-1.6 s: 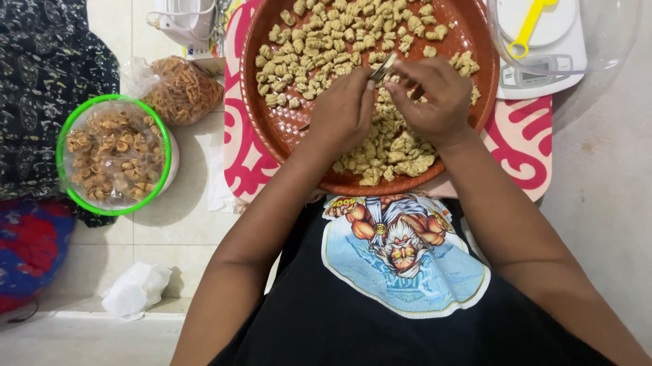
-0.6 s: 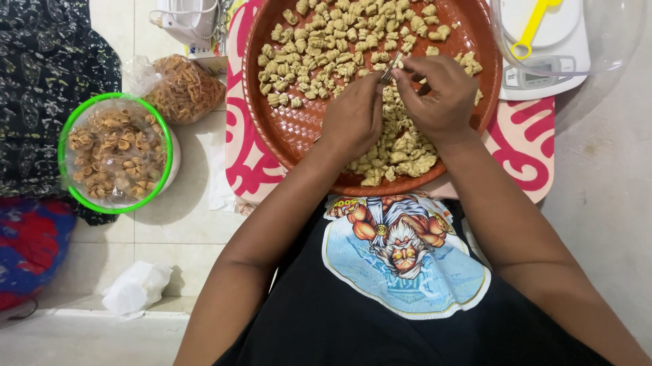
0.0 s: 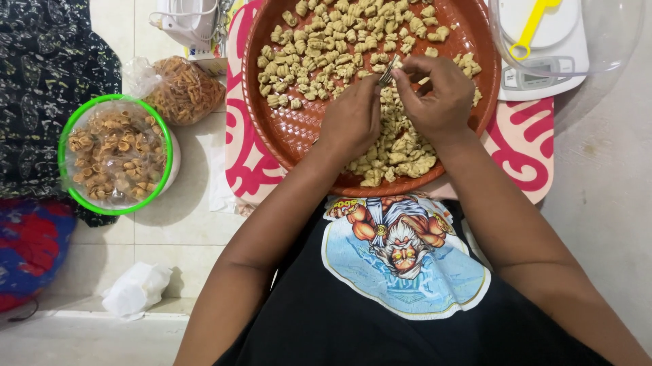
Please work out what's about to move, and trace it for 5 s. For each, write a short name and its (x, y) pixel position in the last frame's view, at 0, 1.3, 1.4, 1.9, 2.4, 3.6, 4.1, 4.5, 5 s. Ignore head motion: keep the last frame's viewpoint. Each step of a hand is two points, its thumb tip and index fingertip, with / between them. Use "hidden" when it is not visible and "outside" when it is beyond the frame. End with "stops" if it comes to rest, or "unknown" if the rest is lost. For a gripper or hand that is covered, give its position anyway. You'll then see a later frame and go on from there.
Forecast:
small beige dough piece: (397, 64) (395, 65) (396, 65) (399, 63) (402, 64) (417, 64) (413, 67) (412, 64) (422, 62)
right hand: (399, 67)/(408, 62) (393, 72)/(402, 64) (396, 69)/(403, 64) (399, 66)/(404, 56) (395, 73)/(403, 55) (408, 66)/(411, 58) (405, 66)/(412, 60) (405, 63)/(412, 61) (419, 67)/(421, 58)

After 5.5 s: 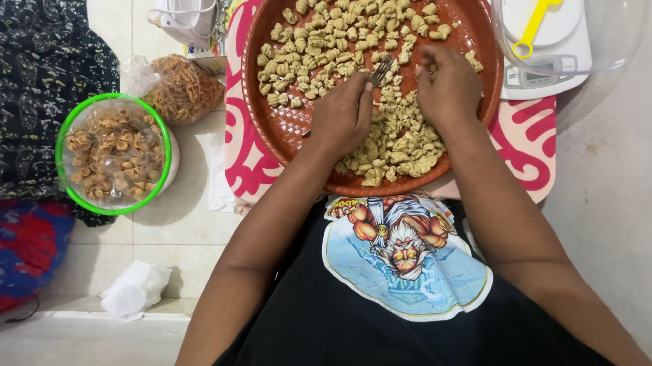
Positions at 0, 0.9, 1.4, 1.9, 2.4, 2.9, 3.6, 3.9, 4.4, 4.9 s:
metal fork: (376, 77) (373, 75) (369, 74) (360, 73) (369, 74) (375, 101) (366, 104) stops
small beige dough piece: hidden hidden hidden (413, 116) (382, 116) (399, 92) (399, 92) (394, 94) stops
left hand: (365, 87)/(370, 84) (362, 87)/(367, 73) (359, 87)/(363, 74) (353, 83)/(363, 73) (361, 83)/(364, 72) (390, 102)/(385, 89) (373, 109)/(372, 79) (370, 104)/(369, 76) (371, 103)/(369, 78) (373, 102)/(373, 87)
right hand: (427, 73)/(425, 54) (367, 173)/(389, 111) (386, 150)/(388, 121) (420, 133)/(405, 114) (382, 121)/(382, 110) (406, 95)/(395, 78) (402, 95)/(396, 81) (393, 102)/(396, 78) (396, 98)/(397, 80) (395, 104)/(397, 79)

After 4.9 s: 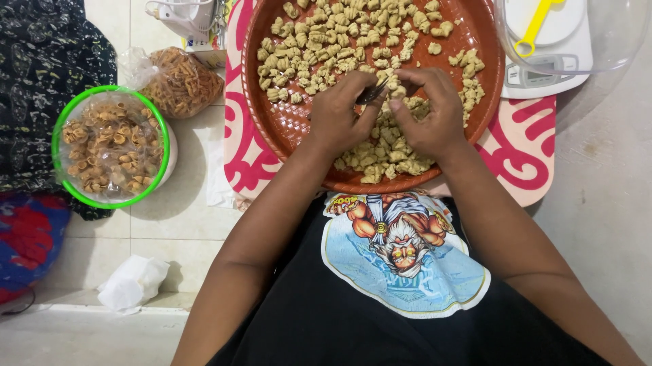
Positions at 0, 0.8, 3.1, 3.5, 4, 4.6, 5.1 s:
metal fork: (369, 96) (371, 99) (364, 117) (367, 110) (369, 120) (367, 114) (366, 112)
left hand: (374, 98)/(375, 83) (379, 100)/(377, 80) (384, 90)/(381, 74) (380, 85)/(386, 69) (394, 94)/(393, 79) (388, 90)/(388, 81) (381, 84)/(386, 75)
right hand: (397, 100)/(399, 75) (405, 95)/(399, 78) (528, 177)/(522, 168) (409, 78)/(401, 58) (405, 84)/(403, 72) (406, 88)/(392, 89) (399, 85)/(401, 75)

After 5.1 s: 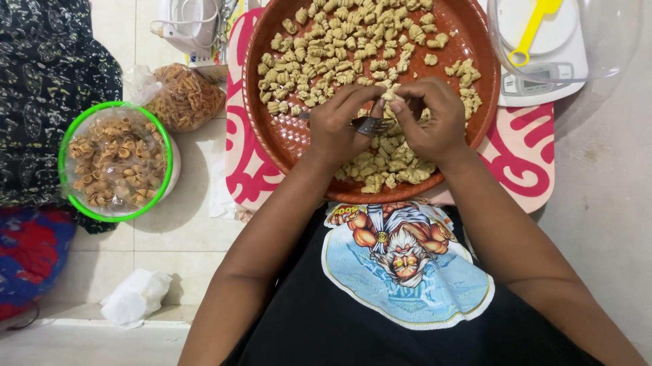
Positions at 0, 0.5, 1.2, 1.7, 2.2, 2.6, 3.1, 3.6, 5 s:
right hand: (395, 98)/(397, 88) (399, 98)/(397, 87) (396, 95)/(392, 82) (400, 94)/(393, 88) (410, 89)/(406, 76) (398, 96)/(390, 79) (398, 95)/(397, 78) (406, 92)/(394, 87) (400, 92)/(397, 85)

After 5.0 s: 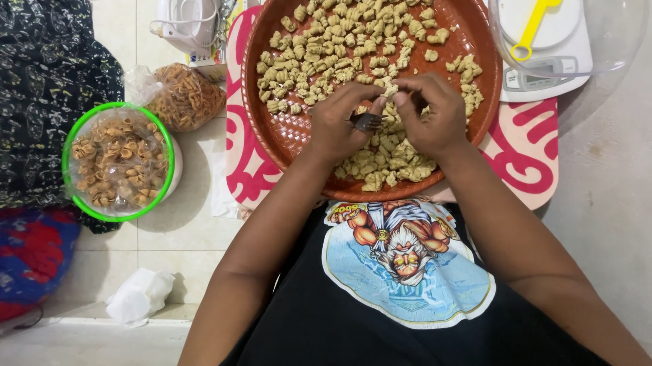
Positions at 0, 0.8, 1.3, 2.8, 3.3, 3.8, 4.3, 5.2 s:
left hand: (381, 98)/(384, 89) (380, 96)/(385, 89) (390, 105)/(390, 90) (382, 96)/(385, 86) (381, 93)/(378, 77) (383, 98)/(385, 89) (383, 100)/(383, 88) (377, 93)/(377, 88)
right hand: (399, 89)/(396, 83) (406, 92)/(398, 89) (405, 93)/(395, 96) (408, 86)/(399, 79) (398, 93)/(397, 82) (394, 98)/(389, 95) (407, 97)/(394, 93) (414, 91)/(403, 96)

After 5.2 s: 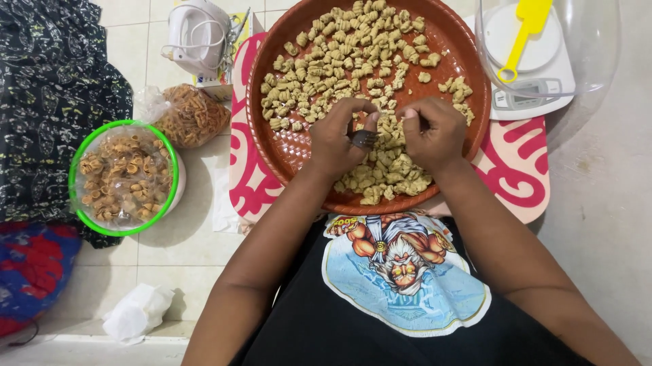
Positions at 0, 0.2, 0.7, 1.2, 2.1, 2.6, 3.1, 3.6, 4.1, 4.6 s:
small beige dough piece: (388, 108) (388, 106) (392, 115) (388, 119) (390, 112) (387, 117) (385, 116) (383, 115) (386, 127) hidden
left hand: (375, 110)/(375, 106) (379, 113)/(378, 107) (386, 121)/(386, 112) (386, 125)/(385, 116) (381, 117)/(386, 111) (384, 119)/(386, 111) (380, 113)/(379, 104) (380, 114)/(381, 104) (384, 123)/(382, 116) (383, 117)/(379, 107)
right hand: (409, 109)/(399, 114) (395, 107)/(393, 98) (403, 109)/(392, 108) (393, 117)/(391, 115) (394, 110)/(389, 102) (394, 112)/(390, 111) (399, 114)/(406, 124) (388, 114)/(385, 104) (395, 118)/(391, 117) (404, 112)/(407, 130)

